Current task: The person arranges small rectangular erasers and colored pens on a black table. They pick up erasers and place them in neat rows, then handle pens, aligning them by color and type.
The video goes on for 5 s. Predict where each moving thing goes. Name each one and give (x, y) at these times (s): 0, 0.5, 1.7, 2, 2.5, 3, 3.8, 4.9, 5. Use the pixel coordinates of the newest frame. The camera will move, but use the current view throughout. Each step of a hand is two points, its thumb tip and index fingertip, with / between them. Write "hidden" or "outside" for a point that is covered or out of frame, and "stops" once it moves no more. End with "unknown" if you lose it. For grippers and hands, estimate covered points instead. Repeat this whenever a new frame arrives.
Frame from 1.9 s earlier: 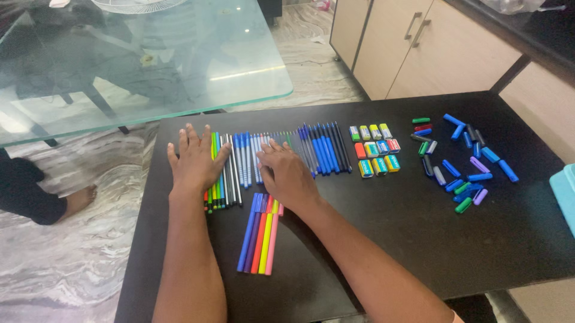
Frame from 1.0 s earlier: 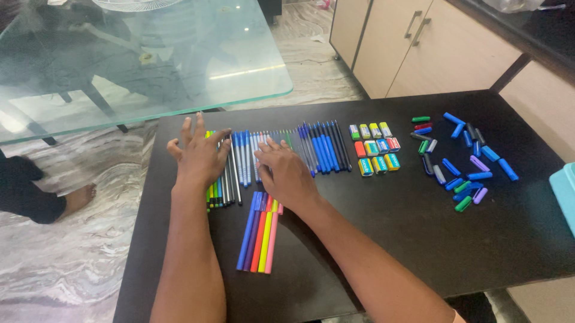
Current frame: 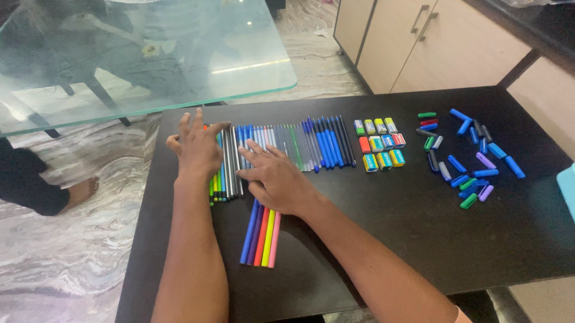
left hand: (210, 144)/(227, 125) (210, 141)/(223, 122) (191, 139)/(199, 118) (197, 138)/(204, 112) (200, 138)/(205, 114) (199, 137)/(213, 113) (201, 137)/(215, 114) (215, 137)/(230, 117) (219, 137)/(233, 118)

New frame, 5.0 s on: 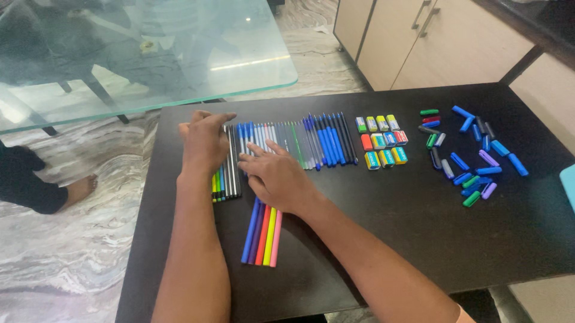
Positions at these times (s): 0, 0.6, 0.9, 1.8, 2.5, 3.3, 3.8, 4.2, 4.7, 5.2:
left hand: (220, 134)/(234, 114) (253, 136)/(252, 121) (254, 139)/(253, 126) (253, 141)/(251, 120) (269, 129)/(267, 124) (294, 137)/(289, 130) (279, 130)/(275, 127) (260, 135)/(262, 121) (255, 155)/(246, 112) (253, 133)/(246, 122)
right hand: (253, 177)/(242, 166) (263, 165)/(257, 150) (263, 166)/(260, 153) (264, 162)/(260, 151) (283, 141)/(282, 134) (350, 106)/(352, 103) (446, 109)/(448, 108) (396, 114)/(398, 114) (349, 126)/(351, 127) (348, 128)/(350, 129)

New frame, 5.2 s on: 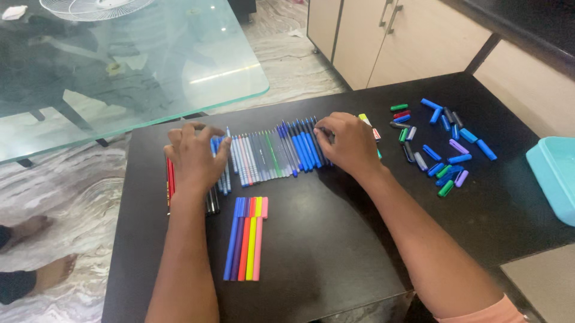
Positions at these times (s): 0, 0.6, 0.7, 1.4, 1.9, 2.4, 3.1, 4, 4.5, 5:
light blue ballpoint pen: (232, 150) (233, 154) (234, 154) (230, 153) (261, 110) (315, 120) (348, 98) (445, 141) (454, 151) (433, 148)
translucent blue pen cap: (456, 170) (456, 170) (456, 170) (456, 170) (456, 170) (456, 170) (456, 170) (456, 170) (456, 170) (431, 159)
dark blue pen cap: (445, 179) (445, 179) (445, 179) (445, 179) (445, 179) (445, 179) (445, 179) (445, 179) (445, 179) (417, 163)
left hand: (227, 144)/(219, 135) (226, 126)/(216, 127) (228, 128)/(215, 128) (221, 123)/(213, 125) (251, 82)/(244, 89) (301, 97)/(305, 103) (335, 123)/(329, 117) (374, 137)/(370, 134) stops
right hand: (317, 130)/(320, 130) (314, 131)/(318, 131) (315, 130)/(317, 131) (315, 130)/(318, 130) (311, 125)/(313, 124) (312, 123)/(316, 112) (346, 103)/(345, 98) (442, 158)/(439, 150) (447, 174)/(447, 161) (424, 165)/(426, 156)

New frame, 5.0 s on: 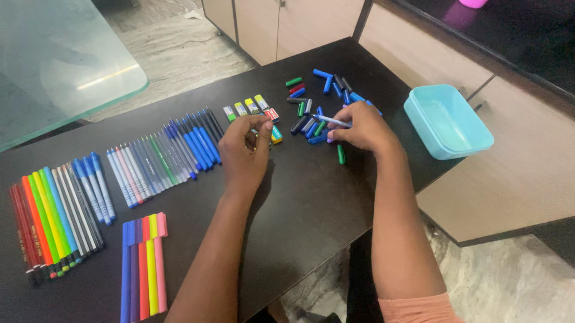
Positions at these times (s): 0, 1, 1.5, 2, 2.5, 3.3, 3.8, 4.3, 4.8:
light blue ballpoint pen: (333, 120) (249, 90) (241, 106) (234, 113) (234, 116) (220, 115) (179, 144) (117, 163) (115, 174)
translucent blue pen cap: (329, 133) (229, 107) (183, 116) (197, 118) (200, 121) (176, 117) (124, 144) (59, 156) (61, 168)
left hand: (271, 122)/(267, 120) (234, 112)/(227, 103) (205, 112)/(204, 106) (211, 115)/(209, 104) (217, 120)/(209, 111) (203, 113)/(195, 100) (147, 133)/(144, 120) (92, 157)/(83, 134) (91, 155)/(87, 145)
right hand: (331, 137)/(332, 128) (239, 99)/(238, 107) (252, 110)/(234, 96) (252, 115)/(232, 107) (244, 115)/(239, 110) (238, 121)/(224, 111) (192, 155)/(188, 144) (137, 176)/(136, 163) (118, 185)/(124, 177)

